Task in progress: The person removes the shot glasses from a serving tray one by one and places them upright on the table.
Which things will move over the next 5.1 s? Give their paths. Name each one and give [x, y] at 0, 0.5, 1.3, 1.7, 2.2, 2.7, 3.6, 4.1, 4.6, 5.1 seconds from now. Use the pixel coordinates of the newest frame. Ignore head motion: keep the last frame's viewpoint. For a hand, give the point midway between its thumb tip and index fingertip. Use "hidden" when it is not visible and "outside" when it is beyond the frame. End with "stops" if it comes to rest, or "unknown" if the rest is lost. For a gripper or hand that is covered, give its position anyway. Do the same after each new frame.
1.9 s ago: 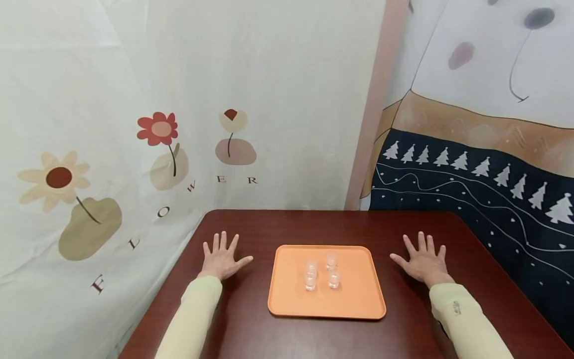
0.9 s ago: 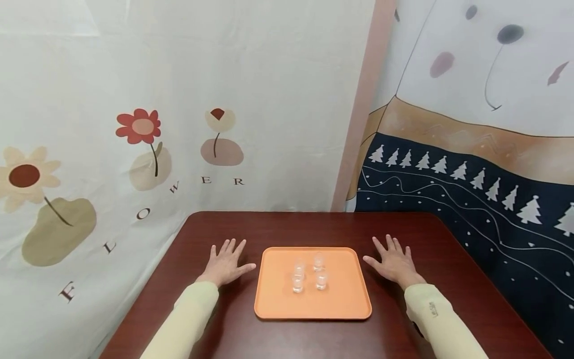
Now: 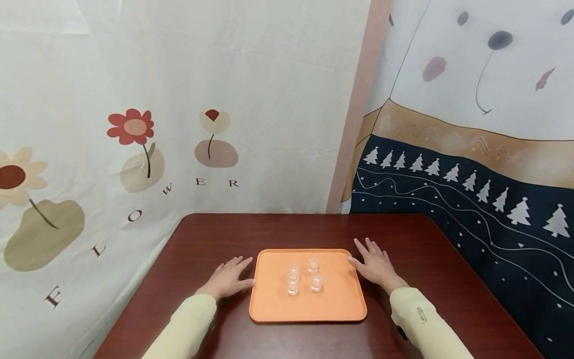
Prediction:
clear shot glass: [313, 265] [313, 265] [313, 265] [314, 265] [314, 263] [324, 258] [358, 240] [374, 241] [374, 245] [372, 249]

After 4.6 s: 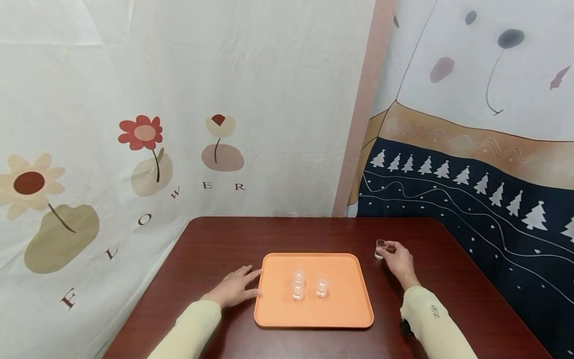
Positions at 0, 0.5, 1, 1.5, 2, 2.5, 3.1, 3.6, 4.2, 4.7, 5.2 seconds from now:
clear shot glass: [322, 287] [322, 287] [322, 287] [322, 287] [322, 287] [322, 287] [322, 287] [323, 288] [324, 286] [325, 287] [335, 278]
right hand: [375, 248] [374, 252] [377, 249] [385, 242] [369, 253] [343, 270] [321, 281] [313, 284] [312, 285] [314, 286] [325, 276]

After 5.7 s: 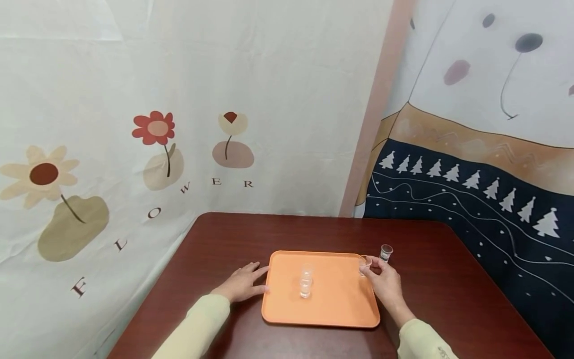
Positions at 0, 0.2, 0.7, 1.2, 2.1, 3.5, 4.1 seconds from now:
clear shot glass: [364, 267] [372, 266] [386, 264] [390, 264] [390, 265] hidden [390, 264]
right hand: [357, 264] [365, 263] [380, 260] [386, 262] [385, 265] [364, 247] [340, 260]

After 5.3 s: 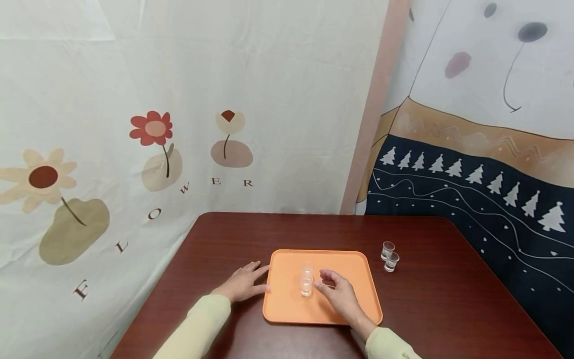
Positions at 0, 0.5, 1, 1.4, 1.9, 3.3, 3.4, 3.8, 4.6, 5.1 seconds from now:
clear shot glass: [306, 288] [306, 287] [306, 287] [317, 285] [335, 275] [393, 273] stops
right hand: [309, 278] [300, 284] [297, 285] [307, 282] [326, 273] [389, 270] [391, 271] [392, 273] [391, 255] [370, 253]

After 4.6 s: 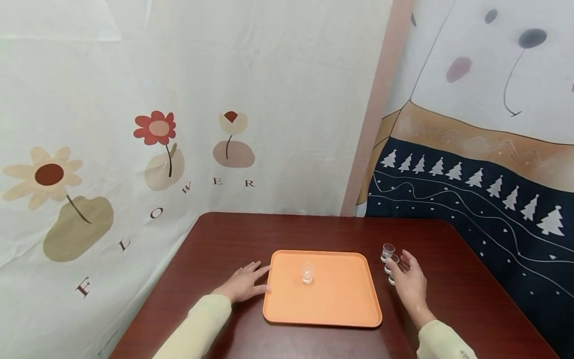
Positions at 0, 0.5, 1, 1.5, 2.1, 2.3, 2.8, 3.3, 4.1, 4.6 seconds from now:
clear shot glass: [308, 275] [308, 275] [308, 275] [308, 275] [308, 275] [308, 275] [313, 275] [331, 271] [370, 279] [397, 291]
right hand: [391, 256] [370, 253] [333, 265] [322, 269] [303, 269] [300, 270] [304, 271] [323, 267] [362, 274] [389, 285]

